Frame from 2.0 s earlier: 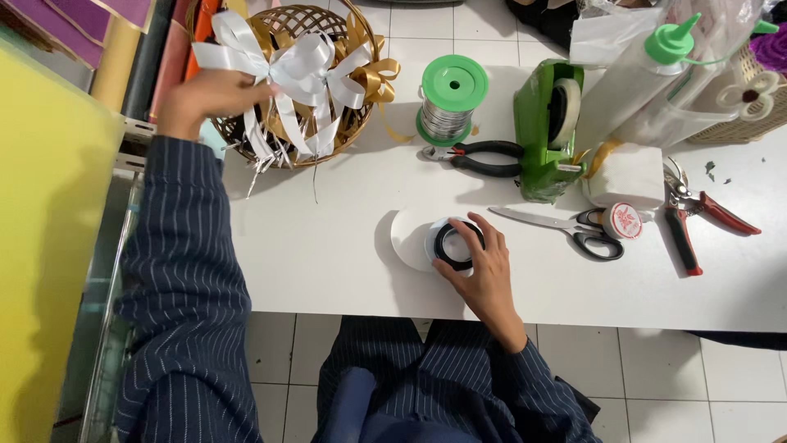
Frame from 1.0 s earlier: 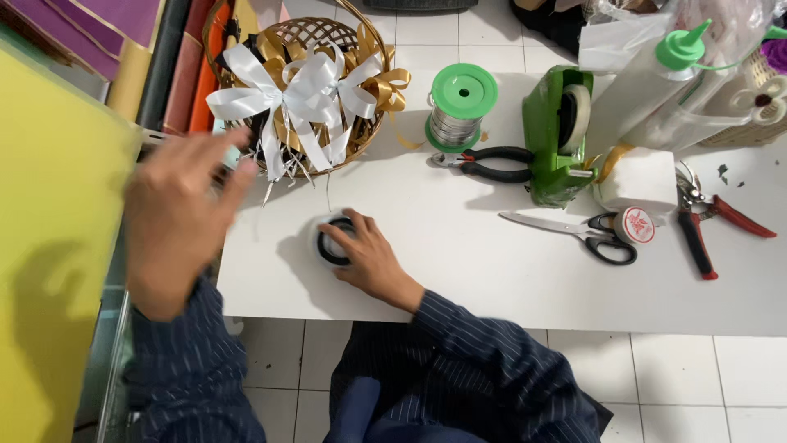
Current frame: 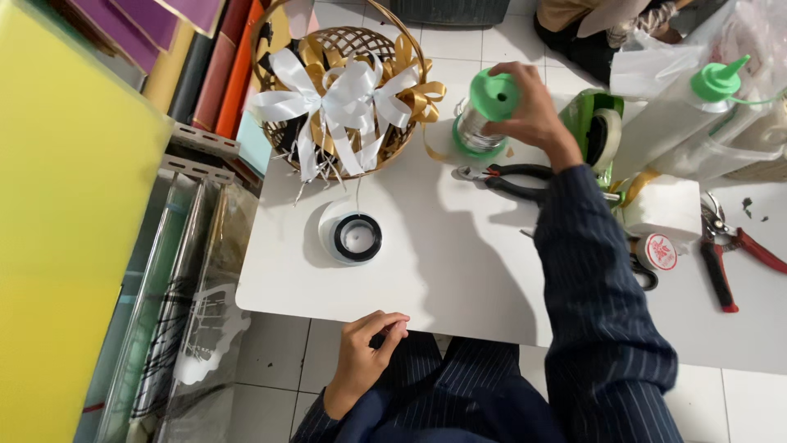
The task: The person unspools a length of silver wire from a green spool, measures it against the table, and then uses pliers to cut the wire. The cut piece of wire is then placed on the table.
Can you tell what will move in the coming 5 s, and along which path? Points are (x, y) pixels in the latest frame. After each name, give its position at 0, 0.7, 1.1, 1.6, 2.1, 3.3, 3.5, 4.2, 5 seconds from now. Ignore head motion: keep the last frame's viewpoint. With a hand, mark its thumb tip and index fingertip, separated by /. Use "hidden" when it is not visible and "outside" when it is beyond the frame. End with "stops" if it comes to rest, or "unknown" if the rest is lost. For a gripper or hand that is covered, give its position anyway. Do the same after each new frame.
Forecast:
green spool of silver wire: (487, 116) (471, 245) (486, 242) (460, 231) (472, 223) (518, 272) (519, 272) (489, 247) (496, 247)
left hand: (404, 329)/(409, 326) (451, 286)/(423, 240) (503, 279)/(515, 228) (428, 216)/(460, 219) (418, 219)/(447, 217) (509, 344)/(516, 390) (511, 361)/(528, 370) (477, 302)/(421, 226) (478, 259)/(492, 207)
right hand: (488, 139)/(494, 84) (460, 281)/(485, 212) (522, 278)/(555, 222) (518, 302)/(557, 245) (504, 288)/(512, 266) (580, 306)/(520, 262) (562, 291)/(521, 264) (554, 300)/(512, 313) (554, 249)/(468, 262)

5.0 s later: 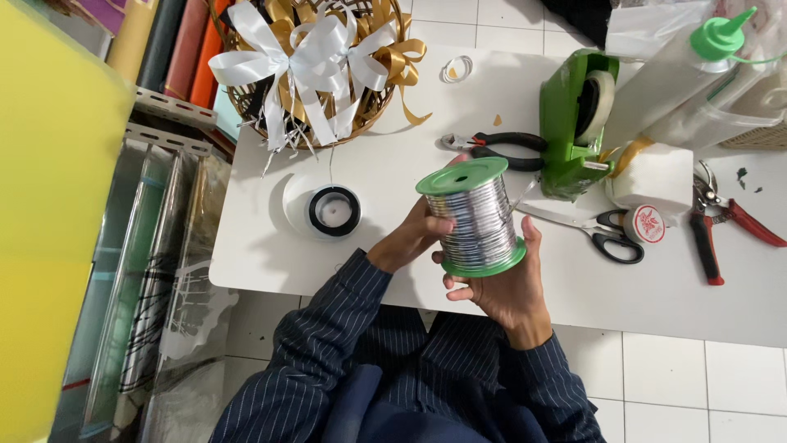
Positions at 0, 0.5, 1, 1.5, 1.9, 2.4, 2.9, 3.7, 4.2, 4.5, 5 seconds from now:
green spool of silver wire: (473, 219) (456, 248) (494, 234) (532, 246) (528, 251) (518, 261) (520, 259) (454, 254) (452, 273) (452, 267) (441, 267)
left hand: (453, 231)/(471, 177) (423, 249)/(462, 177) (425, 238)/(440, 174) (486, 287)/(497, 259) (493, 295)/(508, 273) (494, 287)/(496, 275) (478, 274)/(477, 273) (438, 274)/(430, 228) (431, 300)/(436, 213) (447, 315)/(429, 217) (441, 309)/(430, 219)
right hand: (535, 220)/(446, 235) (517, 276)/(515, 250) (534, 267)/(503, 221) (587, 254)/(511, 217) (576, 266)/(514, 216) (568, 285)/(522, 229) (562, 296)/(527, 249) (519, 283)/(501, 264) (491, 300)/(488, 291) (481, 308)/(488, 307) (478, 303)/(481, 319)

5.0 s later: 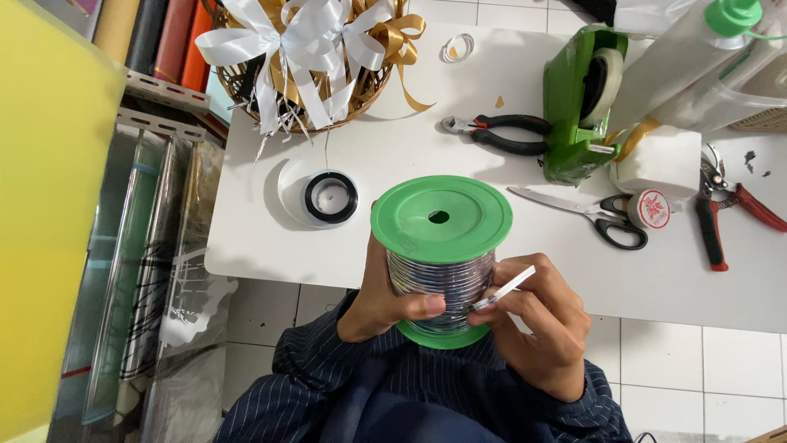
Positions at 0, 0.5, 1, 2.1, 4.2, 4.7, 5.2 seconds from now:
green spool of silver wire: (441, 260) (436, 250) (444, 278) (390, 150) (413, 202) (385, 180) (414, 152)
left hand: (442, 304)/(430, 209) (455, 301)/(392, 223) (427, 329)/(450, 240) (365, 187)/(390, 180) (395, 238)/(416, 154) (381, 222)/(386, 159) (432, 184)/(386, 123)
right hand: (480, 296)/(483, 313) (483, 292)/(495, 289) (601, 254)/(601, 258) (599, 277)/(601, 292) unknown

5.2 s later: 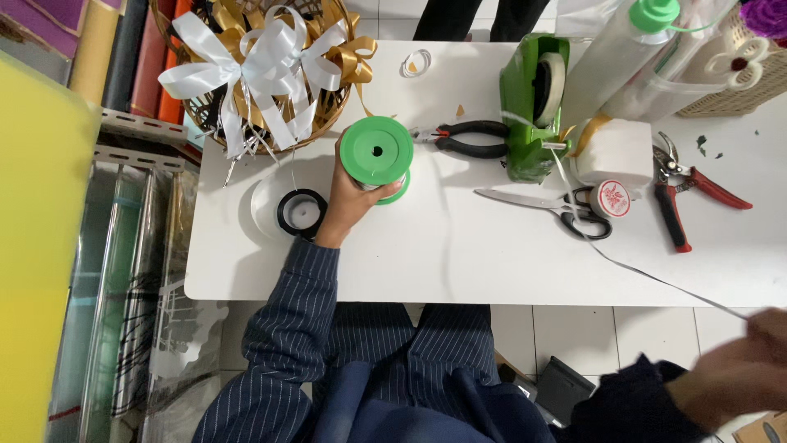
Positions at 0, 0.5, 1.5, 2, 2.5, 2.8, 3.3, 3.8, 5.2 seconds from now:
left hand: (398, 190)/(348, 136) (467, 248)/(510, 249) (439, 277)/(433, 288) (420, 272)/(412, 283) (376, 274)/(376, 276) (392, 282)/(393, 284) (389, 289)/(384, 292) (383, 294)/(382, 297) (460, 292)/(459, 292)

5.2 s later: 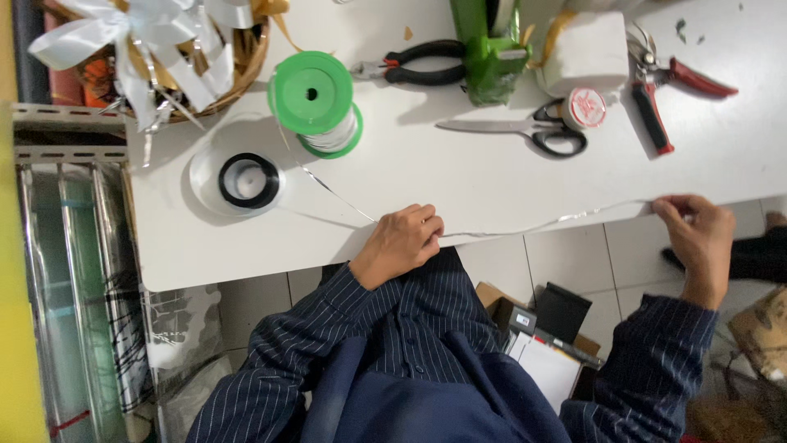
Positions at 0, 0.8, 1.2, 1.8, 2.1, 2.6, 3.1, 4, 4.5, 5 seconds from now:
left hand: (434, 239)/(434, 239) (465, 236)/(461, 237) (461, 242)/(449, 244) (398, 244)/(405, 239) (258, 256)/(278, 247) (380, 171)/(395, 174) (413, 233)/(402, 186) (413, 219)/(371, 187) (409, 223)/(395, 199) (374, 136)/(383, 147)
right hand: (658, 207)/(658, 212) (676, 202)/(676, 202) (673, 203)/(674, 202) (584, 168)/(583, 169) (557, 136)/(560, 135) (427, 185)/(441, 176) (409, 249)/(420, 243) (391, 241)/(393, 216) (394, 243)/(407, 238) (625, 105)/(646, 104)

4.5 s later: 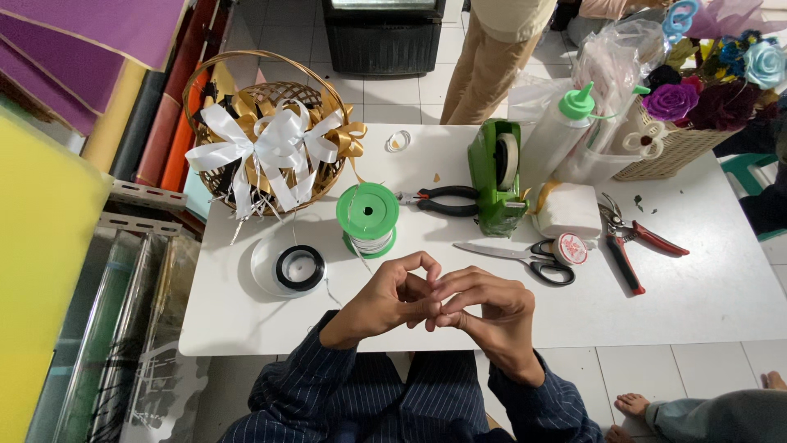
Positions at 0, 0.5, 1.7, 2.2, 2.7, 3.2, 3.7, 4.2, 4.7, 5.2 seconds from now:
green spool of silver wire: (368, 220) (368, 220) (368, 220) (368, 220) (368, 220) (368, 220) (393, 234) (418, 212) (419, 248) (427, 224)
left hand: (444, 310)/(432, 293) (419, 247)/(427, 255) (456, 226)/(458, 226) (448, 223)/(455, 223) (431, 213)/(436, 217) (416, 236)/(418, 250) (399, 284)/(401, 297) (360, 304)/(359, 317) (320, 249)/(326, 253) (347, 322)/(352, 320)
right hand: (435, 323)/(444, 321) (585, 252)/(597, 253) unknown

